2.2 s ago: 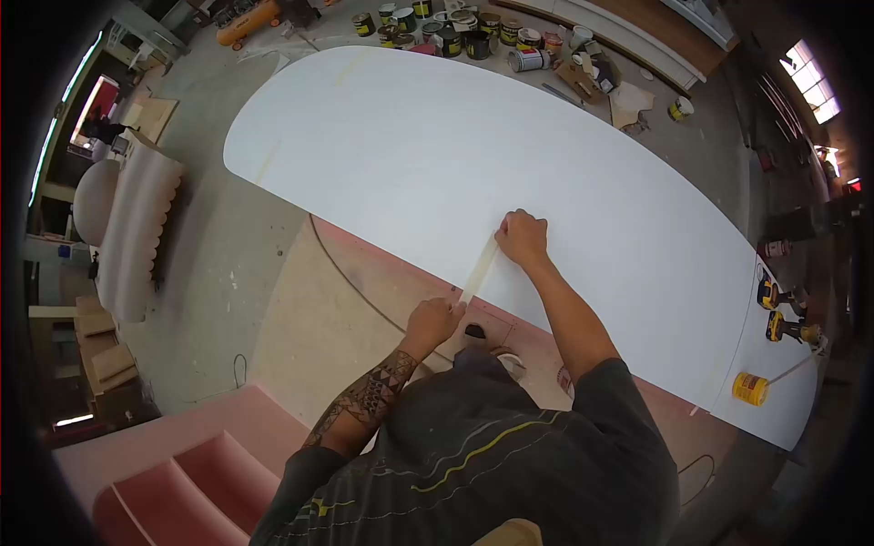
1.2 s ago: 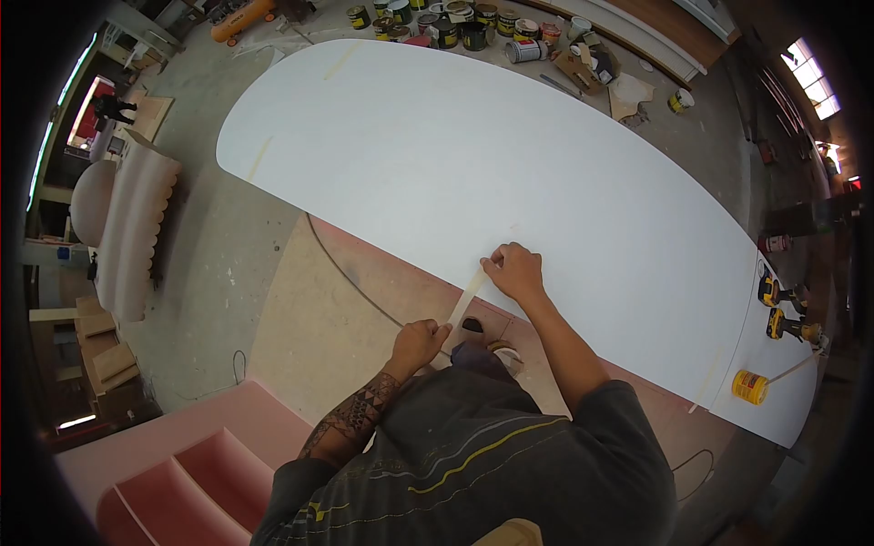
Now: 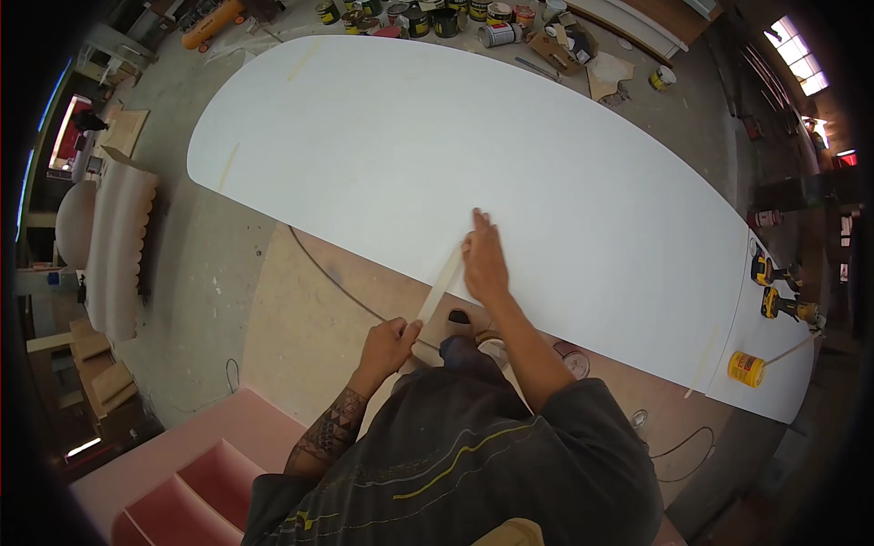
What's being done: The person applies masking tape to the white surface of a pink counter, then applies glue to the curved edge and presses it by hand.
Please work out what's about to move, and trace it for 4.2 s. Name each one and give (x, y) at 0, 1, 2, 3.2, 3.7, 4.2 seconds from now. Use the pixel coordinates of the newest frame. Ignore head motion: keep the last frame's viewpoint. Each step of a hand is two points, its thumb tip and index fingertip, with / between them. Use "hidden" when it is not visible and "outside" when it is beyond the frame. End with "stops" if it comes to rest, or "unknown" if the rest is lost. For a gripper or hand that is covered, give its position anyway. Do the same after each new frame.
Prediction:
strip of masking tape: (444, 281) (490, 296) (495, 301) (454, 273) stops
left hand: (418, 321)/(408, 340) (460, 325)/(448, 344) (470, 340)/(462, 352) (430, 310)/(424, 332) (441, 315)/(435, 326) (442, 311)/(437, 329)
right hand: (469, 243)/(471, 239) (529, 260)/(531, 258) (533, 253)/(536, 250) (479, 233)/(485, 233) (478, 235)/(482, 231) (474, 254)/(475, 245)

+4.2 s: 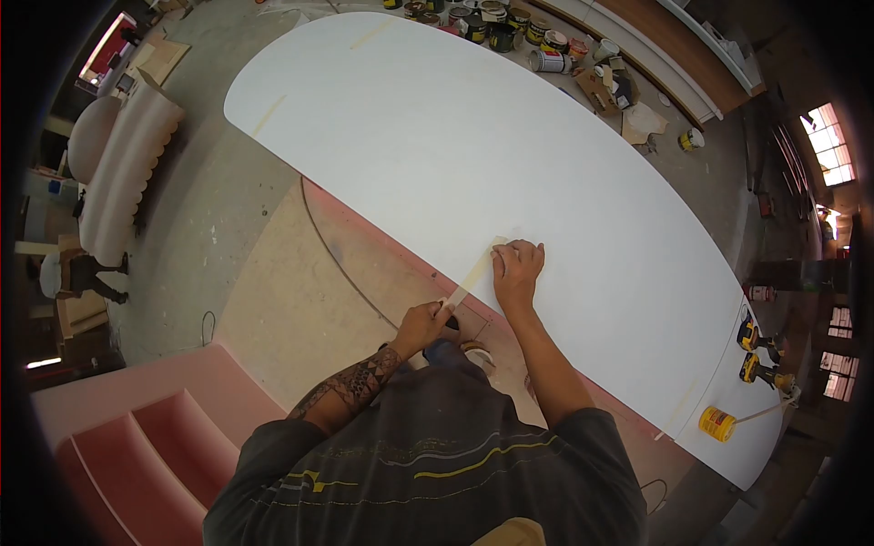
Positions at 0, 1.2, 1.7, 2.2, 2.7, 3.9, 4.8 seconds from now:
masking tape roll: hidden (439, 305) (445, 297) (441, 302) (430, 299) (402, 205) (402, 205)
strip of masking tape: (472, 277) (470, 289) (477, 289) (481, 289) (482, 289) (485, 279) (502, 274)
left hand: (451, 306)/(440, 323) (442, 315)/(442, 308) (438, 313)/(440, 294) (443, 308)/(440, 302) (438, 312)/(435, 302) (445, 314)/(429, 296) (461, 275)/(466, 272)
right hand: (495, 258)/(498, 250) (485, 271)/(502, 241) (473, 285)/(507, 243) stops

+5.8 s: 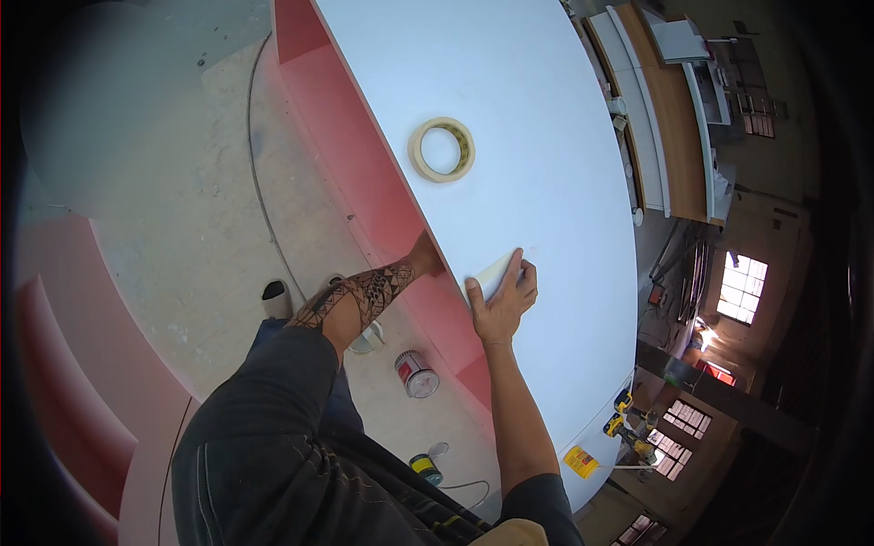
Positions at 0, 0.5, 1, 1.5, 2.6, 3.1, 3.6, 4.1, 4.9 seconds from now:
strip of masking tape: (490, 276) (491, 280) (492, 285) (492, 279) (508, 276) (518, 281) (516, 285) hidden hidden
left hand: (468, 243)/(461, 235) (450, 275)/(456, 264) (449, 281)/(463, 268) (434, 283)/(446, 275) (427, 232)/(448, 248) (427, 227)/(449, 247) (432, 229)/(450, 242) (423, 227)/(440, 236) (331, 219)/(353, 244)
right hand: (466, 279)/(521, 254) (471, 283)/(523, 255) (469, 286)/(525, 257) (468, 284)/(523, 259) (468, 283)/(527, 258) (488, 280)/(534, 260) (496, 280)/(531, 259) (491, 282)/(527, 258) (493, 275)/(520, 251)

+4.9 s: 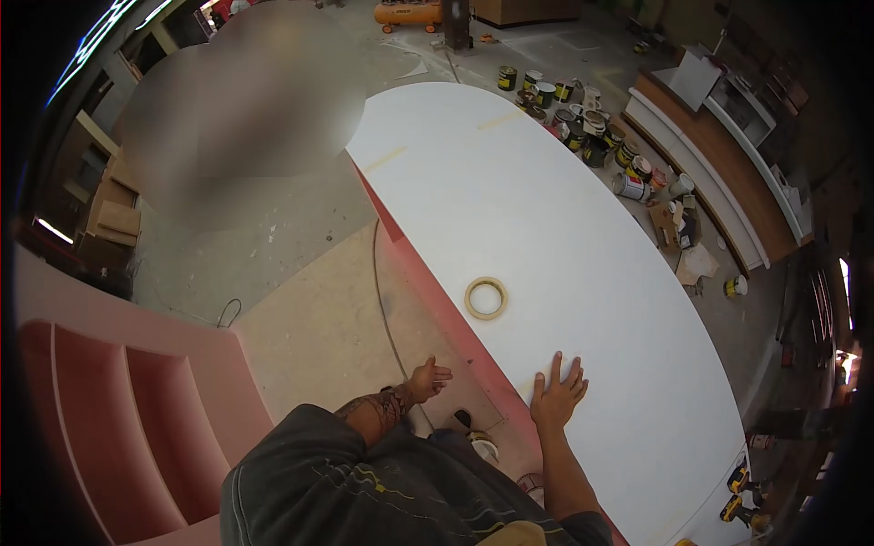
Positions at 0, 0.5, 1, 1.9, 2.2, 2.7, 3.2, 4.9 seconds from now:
masking tape roll: (486, 298) (486, 298) (486, 298) (395, 155) (384, 160) (373, 157) stops
left hand: (433, 353)/(452, 371) (328, 344)/(334, 361) (277, 315)/(286, 328) (247, 284)/(249, 283) (232, 243)/(236, 248) (231, 201)/(234, 207) (249, 177)/(251, 182) (338, 90)/(331, 93)
right hand: (541, 376)/(561, 355) (545, 379)/(569, 365) (490, 375)/(518, 380) (406, 160)/(415, 149) (391, 162)/(406, 157) (378, 114)/(393, 104) (414, 104)/(430, 102) (356, 103)/(355, 108)

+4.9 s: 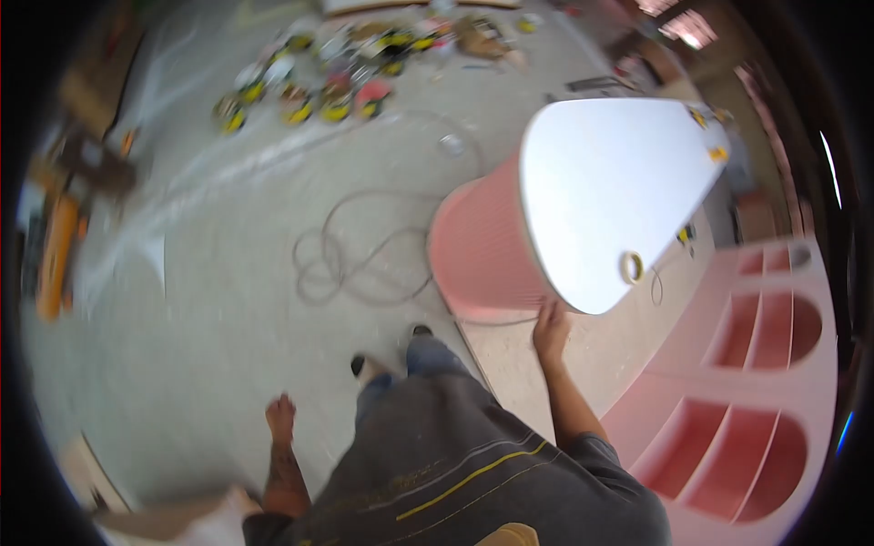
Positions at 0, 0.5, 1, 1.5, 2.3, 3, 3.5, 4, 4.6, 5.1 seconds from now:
left hand: (282, 393)/(290, 408) (280, 267)/(283, 283) (288, 191)/(283, 191) (326, 71)/(325, 74) (416, 31)/(409, 33) (521, 6)/(519, 9) (611, 40)/(605, 40) (639, 72)/(636, 73) (701, 114)/(700, 114) (700, 97)/(703, 98)
right hand: (547, 302)/(547, 306) (489, 396)/(486, 400) (454, 315)/(450, 320) (427, 227)/(421, 239) (496, 131)/(491, 136) (535, 87)/(526, 90) (552, 108)/(546, 110) (624, 117)/(621, 119) (615, 92)/(609, 93) (642, 84)/(639, 89)

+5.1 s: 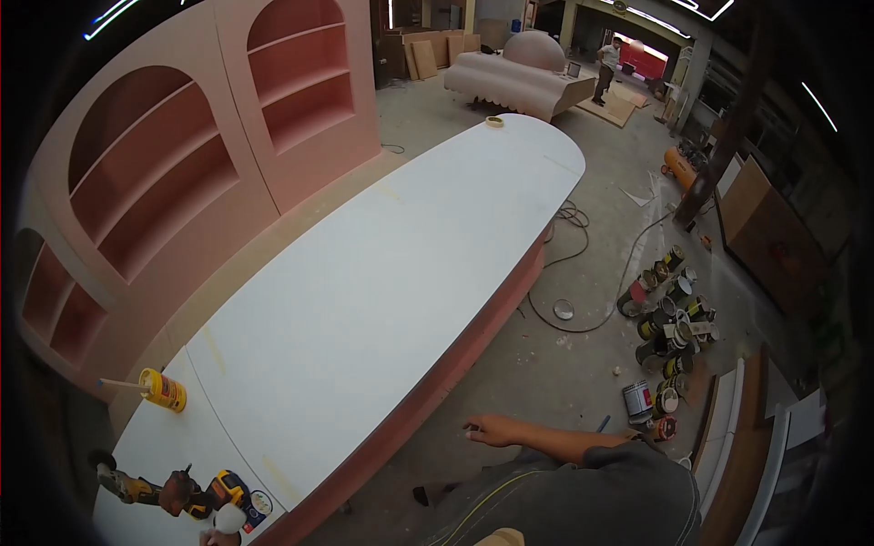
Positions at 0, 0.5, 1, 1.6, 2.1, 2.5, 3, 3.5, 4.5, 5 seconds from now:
small white glue bottle: (228, 519) (586, 327) (625, 272) (666, 234) (652, 184) (633, 150) (609, 124) (569, 113) (521, 125) (533, 122)
left hand: (217, 542)/(205, 542) (588, 307)/(584, 305) (621, 249)/(613, 252) (638, 209)/(632, 211) (637, 181)/(632, 182) (636, 147)/(632, 145) (612, 122)/(608, 122) (576, 106)/(572, 109) (523, 114)/(523, 118) (532, 110)/(534, 115)
right hand: (466, 438)/(464, 426) (596, 333)/(594, 310) (633, 274)/(635, 257) (666, 225)/(669, 225) (654, 181)/(651, 175) (634, 149)/(634, 141) (626, 132)/(623, 129) (592, 114)/(591, 115) (514, 112)/(515, 113) (453, 102)/(451, 104)

